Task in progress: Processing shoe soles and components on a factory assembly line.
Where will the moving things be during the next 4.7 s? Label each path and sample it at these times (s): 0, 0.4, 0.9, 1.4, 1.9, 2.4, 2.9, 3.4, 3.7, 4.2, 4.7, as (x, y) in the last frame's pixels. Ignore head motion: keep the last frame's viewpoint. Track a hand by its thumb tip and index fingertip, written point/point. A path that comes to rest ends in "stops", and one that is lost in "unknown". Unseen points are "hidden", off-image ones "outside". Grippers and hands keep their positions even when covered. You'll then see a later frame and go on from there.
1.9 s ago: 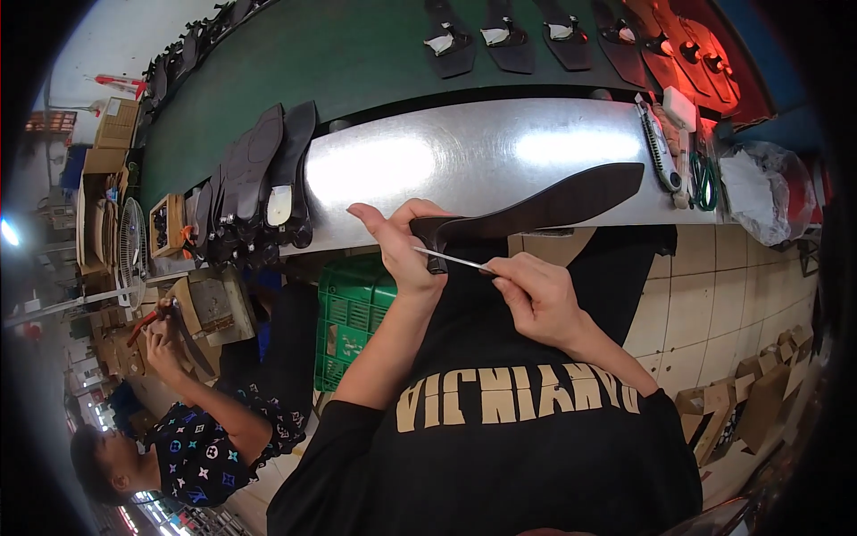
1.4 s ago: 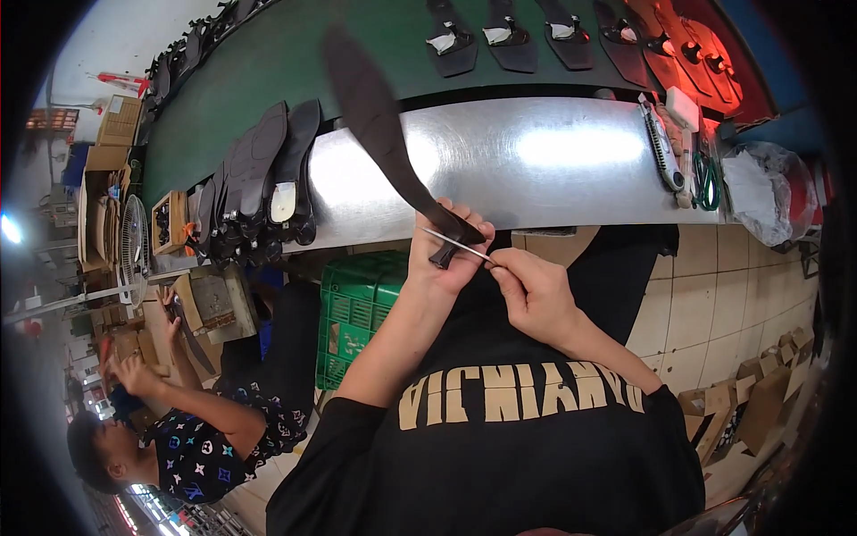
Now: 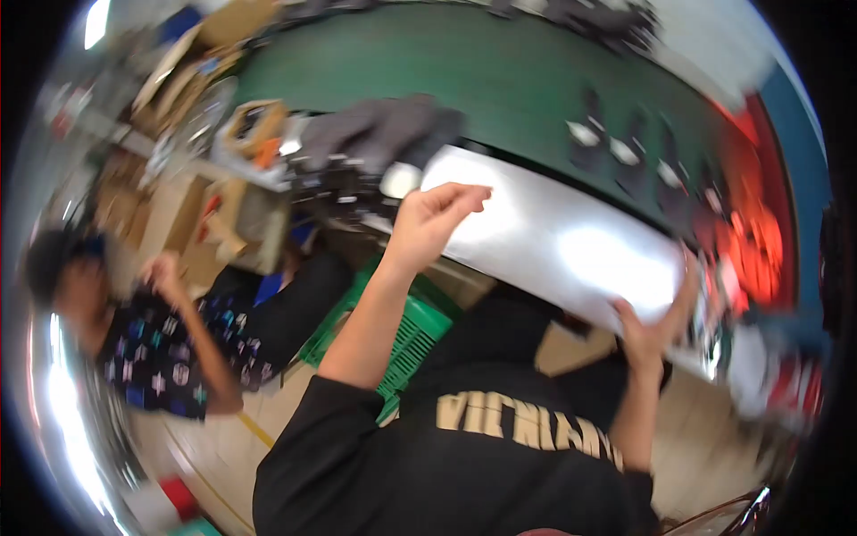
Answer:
black shoe sole: (587, 127) (587, 127) (587, 127) (577, 113) (580, 109) (634, 202) (652, 337) (592, 339) stops
black heel with white inner face: (584, 134) (584, 134) (584, 134) (571, 126) (583, 125) (616, 182) (574, 280) (565, 307) stops
left hand: (462, 188)/(472, 186) (564, 334)/(586, 311) (562, 313)/(557, 306) (589, 133)/(568, 121) (587, 138)/(582, 124) (608, 195)/(609, 170) (565, 278)/(579, 266) (549, 310)/(565, 285) (546, 312)/(563, 286) (549, 312)/(566, 289) (548, 304)/(558, 277)
right hand: (621, 298)/(691, 259) (572, 316)/(657, 258) (587, 315)/(586, 280) (630, 274)/(623, 279) (648, 278)/(637, 277) (669, 271)/(639, 259) (657, 328)/(669, 300) (582, 360)/(600, 322) stops

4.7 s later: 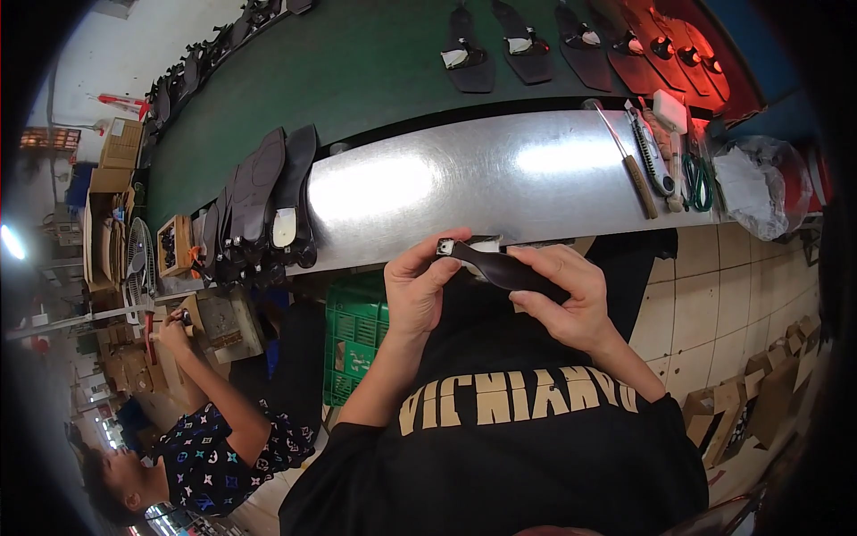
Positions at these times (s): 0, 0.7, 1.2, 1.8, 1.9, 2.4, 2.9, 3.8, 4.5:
black shoe sole: (520, 276) (523, 273) (536, 275) (547, 271) (548, 272) (540, 272) (540, 274) (518, 277) (571, 271)
black heel with white inner face: (471, 251) (470, 254) (481, 257) (494, 253) (496, 254) (496, 262) (486, 263) (477, 264) (479, 286)
left hand: (454, 262)/(451, 229) (454, 273)/(458, 237) (457, 283)/(458, 244) (453, 291)/(468, 255) (455, 294)/(474, 260) (464, 276)/(480, 237) (468, 277)/(481, 241) (451, 259)/(472, 222) (477, 281)/(485, 274)
right hand: (519, 295)/(516, 251) (520, 295)/(512, 252) (515, 292)/(506, 249) (511, 298)/(503, 255) (511, 300)/(503, 258) (509, 286)/(505, 271) (506, 306)/(501, 288) (502, 292)/(503, 275) (502, 294)/(511, 284)

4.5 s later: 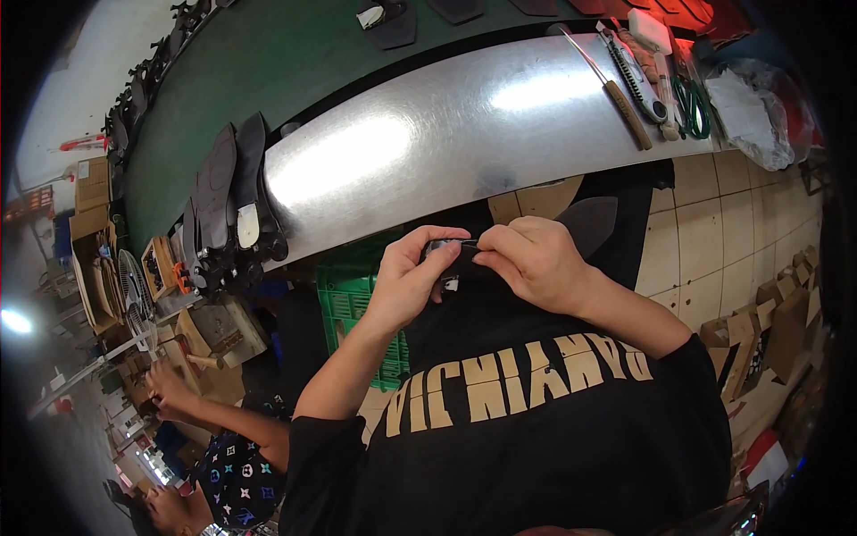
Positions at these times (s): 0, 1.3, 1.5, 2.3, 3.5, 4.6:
wooden-handled metal tool: (609, 87) (609, 87) (599, 77) (474, 189) (444, 239) (434, 304)
black shoe sole: (556, 230) (392, 123) (385, 142) (437, 109) (470, 167) (362, 150)
black heel with white inner face: (446, 263) (372, 212) (383, 212) (435, 204) (379, 243) (404, 226)
left hand: (455, 247)/(464, 236) (352, 192)/(359, 175) (362, 200)/(368, 180) (396, 167)/(418, 173) (288, 246)/(391, 210) (336, 186)/(388, 175)
right hand: (484, 258)/(493, 246) (602, 73)/(597, 46) (603, 87)/(602, 65) (480, 198)/(465, 159) (466, 240)/(452, 232) (454, 294)/(450, 291)

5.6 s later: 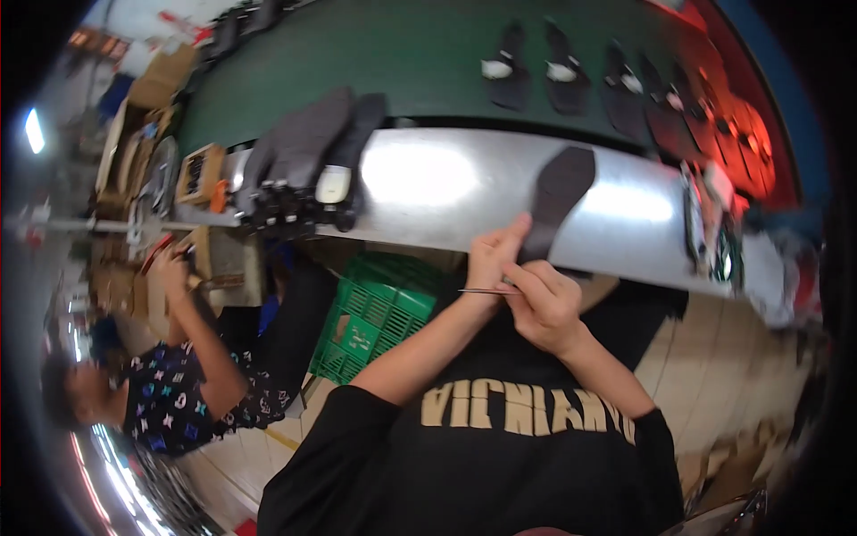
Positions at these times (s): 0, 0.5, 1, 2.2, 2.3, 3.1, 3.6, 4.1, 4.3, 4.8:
wooden-handled metal tool: (516, 292) (652, 201) (671, 198) (682, 214) stops
black shoe sole: (552, 208) (278, 125) (323, 130) stops
black shoe sole: (508, 67) (508, 67) (508, 67) (552, 190) (581, 250) (608, 292) (603, 289) (603, 287) (598, 288) (591, 284)
black heel with white inner face: (499, 68) (499, 68) (499, 68) (535, 184) (563, 246) (553, 197) (574, 195) stops
left hand: (523, 215)/(516, 251) (258, 135)/(260, 136) (435, 75)/(417, 66) (502, 200)/(504, 173) (528, 260)/(535, 232) (556, 206)/(559, 187) (574, 217)/(574, 210) (589, 263)/(587, 263) (590, 251)/(597, 241) (578, 232)/(578, 228)
right hand: (504, 288)/(507, 272) (651, 210)/(645, 185) (669, 214)/(673, 194) (661, 224)/(621, 202) (658, 242)/(616, 202) (650, 232)/(602, 210) (640, 232)/(586, 210) (648, 229)/(602, 200) stops

